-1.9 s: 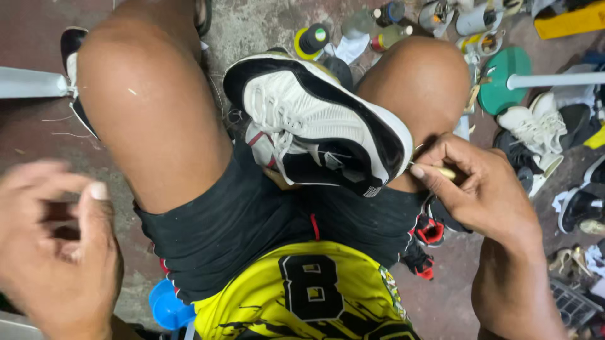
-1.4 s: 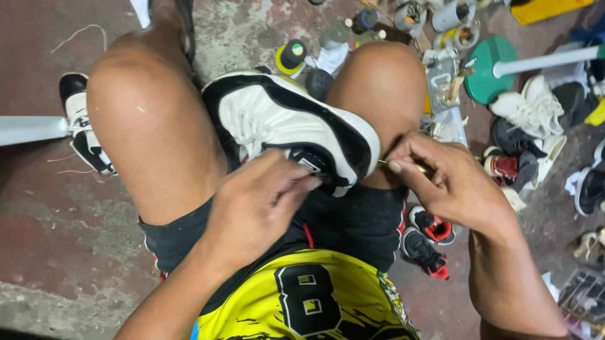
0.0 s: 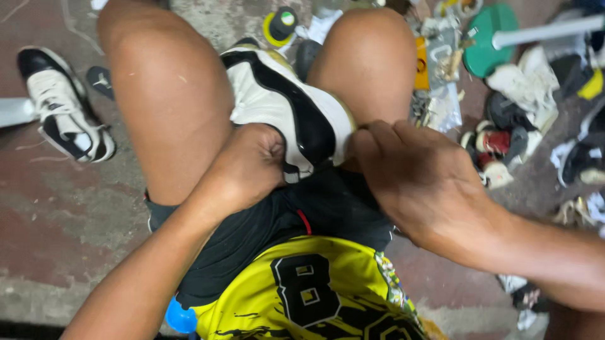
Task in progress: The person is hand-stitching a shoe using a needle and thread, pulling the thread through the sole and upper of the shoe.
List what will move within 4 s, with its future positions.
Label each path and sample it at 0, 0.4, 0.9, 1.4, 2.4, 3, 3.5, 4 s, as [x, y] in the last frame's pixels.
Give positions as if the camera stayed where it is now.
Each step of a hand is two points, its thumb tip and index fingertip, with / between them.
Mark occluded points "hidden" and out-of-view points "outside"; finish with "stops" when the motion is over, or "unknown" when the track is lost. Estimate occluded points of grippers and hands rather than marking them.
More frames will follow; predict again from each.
white and black patent sneaker: [285, 111] [299, 120] [294, 124] [292, 107] [343, 103] [319, 100] [305, 96] [310, 94]
stitching awl with wooden handle: hidden hidden hidden [384, 146] [454, 150] [417, 144] [390, 155] [368, 164]
white stitching thread: hidden hidden [366, 145] [367, 140] [396, 153] [357, 163] [368, 134] [361, 140]
left hand: [288, 172]/[289, 173] [296, 159]/[308, 170] [258, 175]/[267, 163] [357, 160]/[353, 148] [372, 167]/[393, 102] [360, 174]/[376, 100] [357, 185]/[369, 85] [365, 175]/[361, 75]
right hand: [374, 174]/[366, 158] [361, 157]/[404, 142] [402, 148]/[449, 154] [371, 154]/[412, 153] [419, 161]/[427, 169] [372, 160]/[380, 153] [504, 95]/[510, 89] [387, 156]/[388, 126]

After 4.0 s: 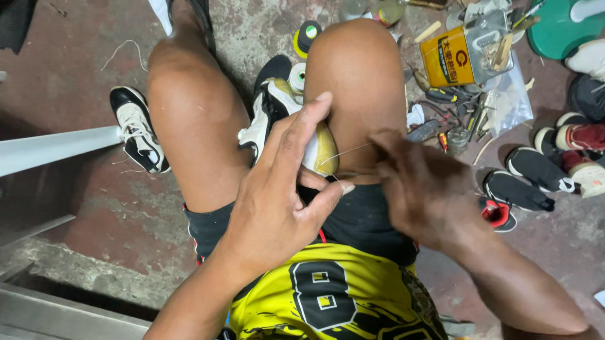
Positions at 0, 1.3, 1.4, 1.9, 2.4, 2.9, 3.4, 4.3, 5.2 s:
white and black patent sneaker: [276, 118] [291, 123] [294, 125] [294, 129] [278, 134] [294, 129] [292, 138] [287, 117] [280, 125]
stitching awl with wooden handle: [364, 174] [388, 174] [389, 170] [384, 163] [369, 173] [385, 177] [430, 173] [354, 160] [401, 200]
white stitching thread: [345, 153] [375, 169] [261, 167] [241, 167] [177, 178] [190, 173] [179, 187] [177, 162] [177, 170]
left hand: [344, 189]/[319, 97] [275, 155]/[250, 179] [245, 159]/[214, 192] [192, 178]/[200, 169] [269, 164]/[258, 174] [282, 168]/[263, 182] [287, 173]/[283, 169] [275, 171]/[260, 173] [279, 174]/[288, 162]
right hand: [387, 165]/[380, 136] [330, 192]/[353, 139] [332, 190]/[355, 140] [335, 181]/[359, 135] [322, 198]/[336, 134] [347, 201]/[373, 119] [406, 182]/[405, 185] [324, 136]/[340, 159] [378, 187]/[372, 162]

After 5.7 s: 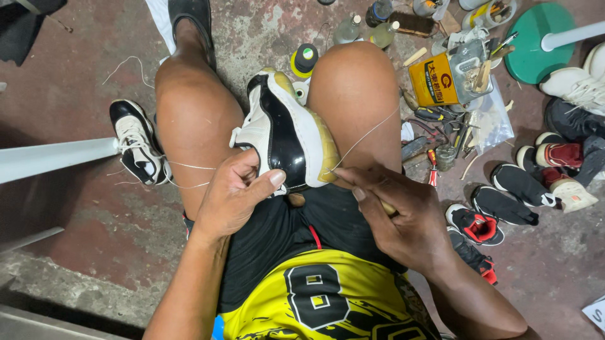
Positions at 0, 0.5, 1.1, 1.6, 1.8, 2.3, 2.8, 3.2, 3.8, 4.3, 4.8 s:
white and black patent sneaker: [286, 134] [282, 130] [284, 129] [296, 128] [300, 125] [297, 126] [284, 137] [285, 139] [296, 132] stops
stitching awl with wooden handle: [383, 203] [355, 183] [341, 176] [405, 167] [410, 162] [406, 166] [381, 183] [337, 183] [350, 176] [398, 170] [361, 165]
white stitching thread: [187, 176] [190, 176] [193, 182] [200, 203] [188, 200] [265, 197] [378, 139] [381, 135] [382, 135] [376, 166] [371, 144]
left hand: [280, 178]/[287, 166] [290, 183]/[288, 179] [307, 183]/[273, 195] [131, 211]/[116, 205] [271, 211]/[237, 168] [218, 190]/[228, 198] [277, 178]/[267, 188] [280, 188]/[289, 191] [282, 182]/[281, 188] [297, 166]/[295, 183] [284, 173]/[290, 182]
right hand: [359, 191]/[342, 171] [372, 196]/[348, 172] [338, 179]/[345, 177] [382, 165]/[388, 166] [387, 161]/[391, 164] [385, 162]/[387, 161] [363, 185]/[361, 173] [359, 196]/[351, 189] [357, 182]/[367, 179] [364, 175]/[416, 172] [356, 175]/[384, 168]

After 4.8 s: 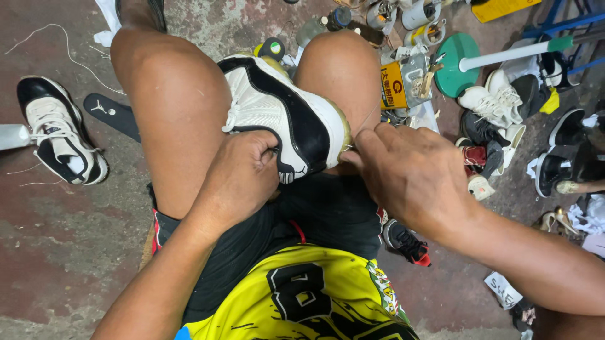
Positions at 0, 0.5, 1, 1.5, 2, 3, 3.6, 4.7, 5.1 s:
white and black patent sneaker: [284, 118] [289, 119] [287, 113] [271, 107] [277, 99] [288, 109] [271, 115] [267, 139] [259, 129]
stitching awl with wooden handle: [352, 147] [399, 138] [387, 150] [365, 153] [362, 155] [356, 161] [428, 157] [348, 159] [354, 169]
white stitching thread: [361, 127] [370, 140] [357, 150] [347, 143] [346, 154] [338, 165] [305, 166] [340, 156] [350, 167]
left hand: [267, 160]/[273, 169] [284, 152]/[273, 169] [244, 152]/[240, 131] [341, 167]/[346, 150] [344, 148]/[337, 138] [349, 189]/[353, 96] [353, 188]/[347, 91] [250, 164]/[246, 170] [273, 172]/[243, 190]
right hand: [347, 157]/[373, 150] [365, 157]/[406, 146] [393, 149]/[407, 152] [369, 149]/[388, 156] [346, 193]/[351, 180] [332, 152]/[337, 145] [435, 134]/[420, 133] [305, 196]/[317, 130] [309, 198]/[329, 152]

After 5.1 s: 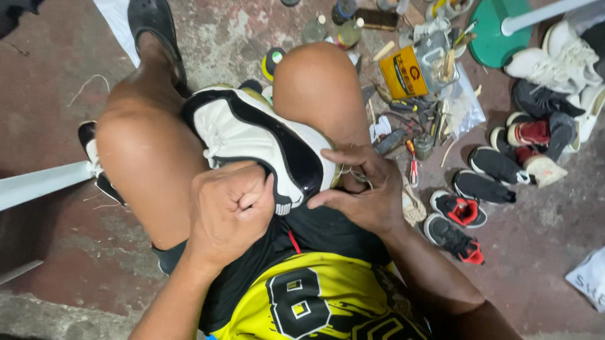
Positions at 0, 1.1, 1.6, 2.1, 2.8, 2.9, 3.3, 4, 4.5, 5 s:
white and black patent sneaker: [260, 142] [268, 148] [270, 156] [267, 158] [264, 148] [260, 144] [265, 146] stops
stitching awl with wooden handle: [357, 174] [348, 177] [372, 190] [387, 184] [329, 182] [316, 175] [355, 148] [376, 203] [337, 187] [327, 187]
white stitching thread: [350, 173] [172, 186] [176, 191] [171, 192] [170, 186] [167, 184] [166, 181] [184, 181] [184, 183] [178, 187]
left hand: [270, 181]/[242, 199] [260, 187]/[248, 189] [260, 190]/[240, 198] [247, 197]/[256, 192] [264, 190]/[248, 197] [260, 193]/[241, 198] [248, 175]/[233, 197] [274, 188]/[269, 195] [280, 192]/[250, 207] [285, 197]/[245, 210]
right hand: [314, 203]/[331, 158] [312, 203]/[322, 158] [344, 221]/[350, 139] [375, 179]/[375, 189] [292, 161]/[313, 172] [290, 159]/[313, 172] [362, 125]/[344, 143] [352, 196]/[334, 181] [365, 203]/[340, 179] [356, 205]/[331, 181]

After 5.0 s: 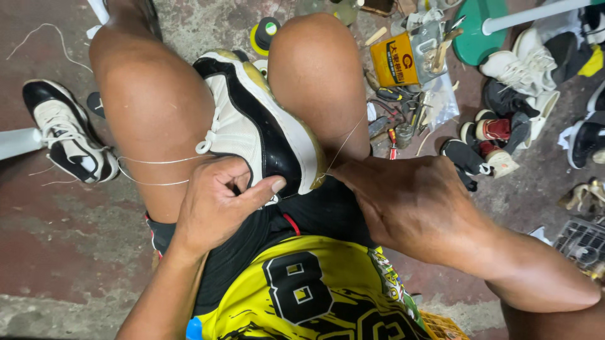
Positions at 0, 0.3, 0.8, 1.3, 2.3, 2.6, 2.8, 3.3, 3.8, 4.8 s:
white and black patent sneaker: [260, 125] [260, 120] [257, 137] [270, 136] [255, 137] [261, 134] [258, 127] [264, 135] [253, 130] [253, 130]
stitching awl with wooden handle: [331, 174] [324, 172] [343, 171] [385, 165] [329, 176] [331, 179] [343, 174] [370, 161] [382, 167] [425, 153]
white stitching thread: [153, 173] [154, 171] [190, 204] [156, 212] hidden hidden hidden [345, 164] [338, 163] [371, 167]
left hand: [278, 183]/[234, 198] [281, 178]/[239, 192] [135, 213]/[150, 219] [245, 228]/[221, 197] [252, 182]/[242, 197] [245, 187]/[244, 193] [247, 189]/[245, 192] [251, 179]/[242, 189] [231, 202]/[219, 177] [345, 188]/[356, 126]
right hand: [362, 193]/[337, 167] [339, 185]/[333, 175] [346, 177]/[347, 171] [365, 165]/[365, 164] [332, 190]/[336, 177] [333, 193]/[336, 178] [358, 195]/[344, 176] [350, 167]/[405, 160] [373, 175]/[422, 168] [397, 173]/[399, 173]

